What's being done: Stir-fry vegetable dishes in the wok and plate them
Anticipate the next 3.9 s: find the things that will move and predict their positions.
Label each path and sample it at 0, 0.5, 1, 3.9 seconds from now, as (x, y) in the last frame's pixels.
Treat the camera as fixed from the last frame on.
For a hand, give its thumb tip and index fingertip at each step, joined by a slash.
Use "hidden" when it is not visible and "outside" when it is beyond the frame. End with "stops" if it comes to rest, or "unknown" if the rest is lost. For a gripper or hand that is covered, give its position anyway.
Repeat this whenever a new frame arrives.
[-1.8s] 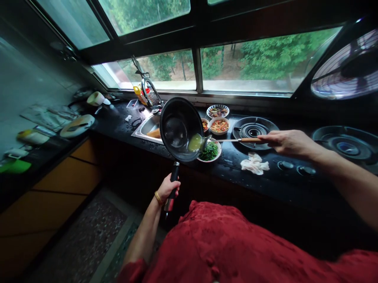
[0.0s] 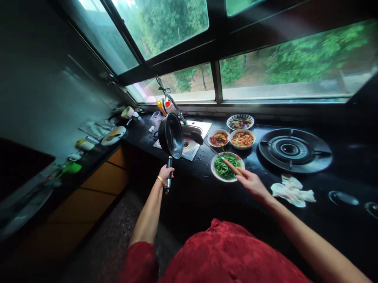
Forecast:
black wok: (171, 137) (160, 151) outside outside
metal spatula with wooden handle: (217, 154) (206, 158) outside hidden
white bowl: (242, 140) (242, 140) (242, 140) outside
stir-fried food with red peppers: (242, 139) (242, 139) (242, 139) outside
left hand: (175, 169)/(172, 168) (156, 196)/(159, 192) (302, 230)/(305, 225) outside
right hand: (237, 175)/(233, 168) (225, 197)/(224, 182) unknown

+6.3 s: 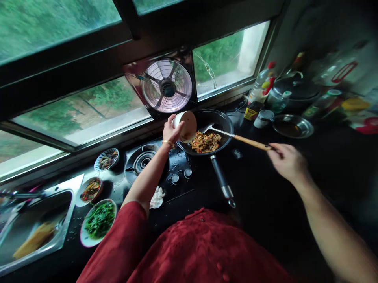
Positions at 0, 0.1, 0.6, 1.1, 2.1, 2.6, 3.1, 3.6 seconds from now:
metal spatula with wooden handle: (235, 137) (235, 136) (248, 132) (242, 135) (245, 132) (248, 135) (243, 134) (254, 137)
white bowl: hidden (189, 125) (197, 125) (204, 121) (208, 119) (200, 120) (208, 115) (186, 115)
right hand: (272, 153)/(271, 147) (252, 148)/(251, 138) (277, 145)/(265, 135) (270, 143)/(255, 135) (271, 138)/(257, 133) (275, 142)/(263, 136) (265, 142)/(254, 137) (280, 144)/(266, 138)

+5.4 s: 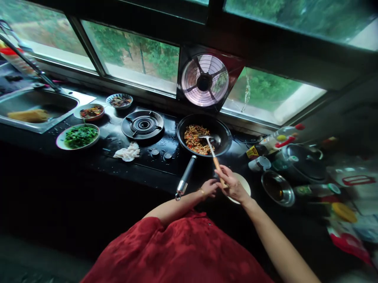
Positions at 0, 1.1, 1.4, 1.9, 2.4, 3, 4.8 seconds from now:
metal spatula with wooden handle: (214, 158) (220, 149) (216, 145) (205, 148) (210, 139) (205, 140) (205, 161)
white cleaning cloth: (127, 153) (127, 153) (127, 153) (127, 153) (127, 153) (127, 153) (179, 119)
stir-fried food with red peppers: (197, 139) (191, 136) (193, 137) (191, 134) (195, 136) (192, 137) (200, 141)
right hand: (218, 182)/(214, 172) (224, 163)/(222, 160) (215, 155)/(214, 152) (209, 156)/(207, 154) (208, 144)/(208, 143) (208, 145)/(206, 144) unknown

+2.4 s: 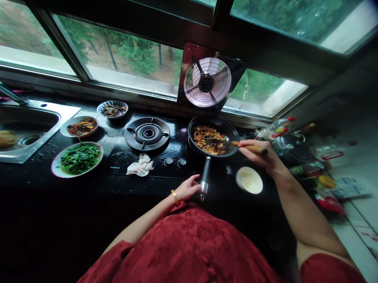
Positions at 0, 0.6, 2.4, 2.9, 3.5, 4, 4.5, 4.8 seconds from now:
metal spatula with wooden handle: (234, 143) (236, 146) (225, 162) stops
white cleaning cloth: (140, 166) (140, 166) (183, 122) (180, 142) (165, 160) (180, 133) (178, 158) (176, 176)
left hand: (201, 187)/(200, 176) (202, 184)/(197, 173) (182, 123)/(182, 123) (178, 149)/(183, 149) (162, 158)/(165, 158) (176, 138)/(176, 135) unknown
right hand: (237, 148)/(234, 147) (245, 151)/(241, 151) unknown

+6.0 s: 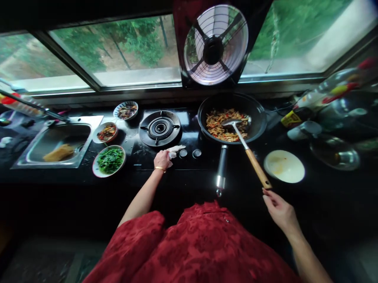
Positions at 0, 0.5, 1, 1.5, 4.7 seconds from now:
metal spatula with wooden handle: (246, 149) (246, 148) (285, 139) (287, 99) hidden
white cleaning cloth: (172, 153) (157, 155) (155, 159) stops
left hand: (170, 153)/(171, 152) (155, 154)/(155, 150) (195, 167)/(197, 161) (226, 168)/(215, 157) (227, 172)/(216, 159)
right hand: (264, 195)/(261, 188) (250, 166)/(247, 157) (298, 156)/(288, 151) (293, 88)/(294, 91) unknown

